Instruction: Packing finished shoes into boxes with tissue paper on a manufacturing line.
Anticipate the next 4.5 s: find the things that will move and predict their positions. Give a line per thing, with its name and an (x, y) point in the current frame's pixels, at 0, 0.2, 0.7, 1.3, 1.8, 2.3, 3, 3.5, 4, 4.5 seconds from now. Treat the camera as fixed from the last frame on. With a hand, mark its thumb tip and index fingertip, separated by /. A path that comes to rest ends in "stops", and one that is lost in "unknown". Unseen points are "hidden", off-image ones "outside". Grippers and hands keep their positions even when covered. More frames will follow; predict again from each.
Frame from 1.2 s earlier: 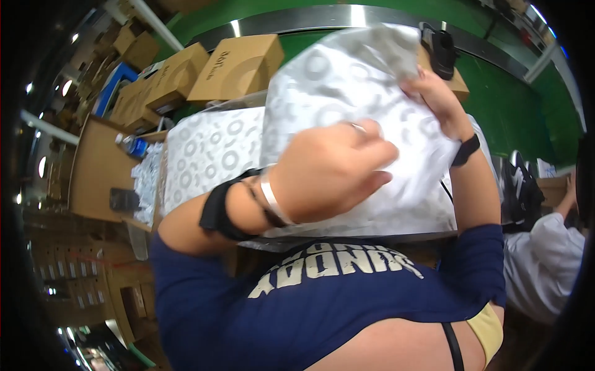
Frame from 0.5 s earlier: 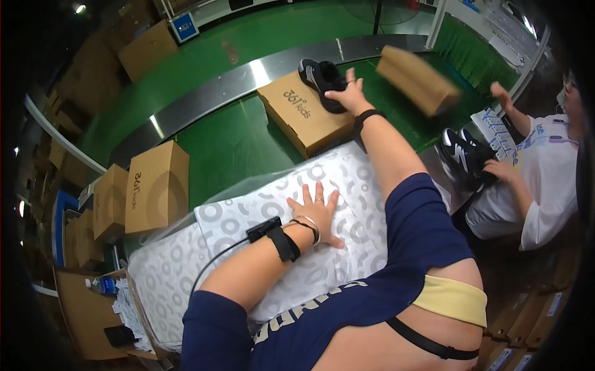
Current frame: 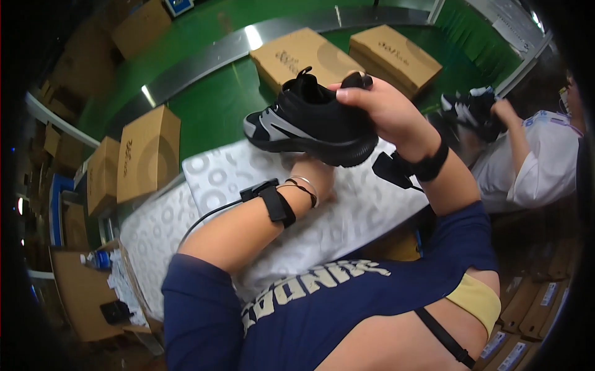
white patterned tissue paper sheet: (311, 204) (285, 207) (302, 185) (258, 213) (268, 204) (268, 204) (276, 201) (252, 81) (246, 88) (246, 88)
black and silver sneaker: (311, 125) (301, 168) (299, 199) hidden hidden hidden hidden hidden hidden hidden
brown 361 kids shoebox: (302, 63) (302, 63) (302, 63) (302, 63) (294, 71) (264, 84) (267, 81) (267, 81) (240, 93) (243, 96)
left hand: (336, 186)/(336, 151) (365, 289)/(384, 273) (229, 248)/(212, 222) (200, 165)/(187, 140) (201, 137)/(195, 129) (209, 99)/(233, 107) (242, 220)/(224, 183) (217, 103)/(212, 93) (119, 270)/(114, 271) (147, 315)/(146, 317)
right hand: (338, 93)/(329, 88) (322, 223)/(317, 216) (413, 175)/(420, 163) (334, 337)/(317, 332) (327, 97)/(322, 77) (299, 92)/(319, 68) (326, 217)/(314, 170) (283, 96)/(286, 82) (278, 134)/(278, 123) (293, 133)/(296, 120)

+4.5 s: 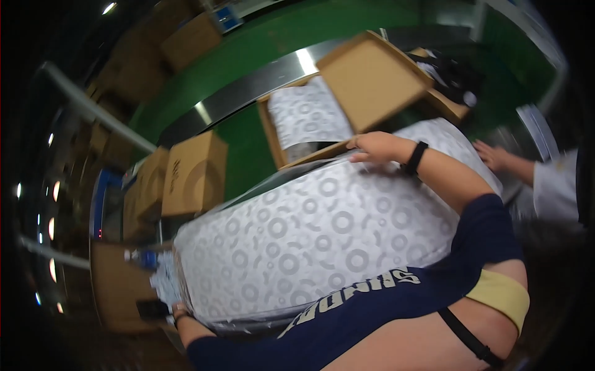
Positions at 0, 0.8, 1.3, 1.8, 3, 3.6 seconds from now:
brown 361 kids shoebox: (311, 125) (307, 116) (329, 112) (309, 117) (245, 136) (245, 136)
brown 361 kids shoebox: (448, 104) (448, 104) (450, 94) (375, 94) (349, 100) (349, 100)
black and silver sneaker: (446, 82) (446, 82) (446, 82) (446, 82) (322, 230) (343, 210)
left hand: (178, 312)/(177, 314) (249, 126)/(274, 137) (292, 116)/(285, 106) (349, 144)/(357, 121) (272, 240)/(272, 230) (228, 281)/(208, 275)
right hand: (353, 161)/(355, 147) (348, 152)/(341, 121) (478, 115)/(476, 115) (374, 104)/(385, 109) (302, 186)/(307, 169) (348, 156)/(354, 140)

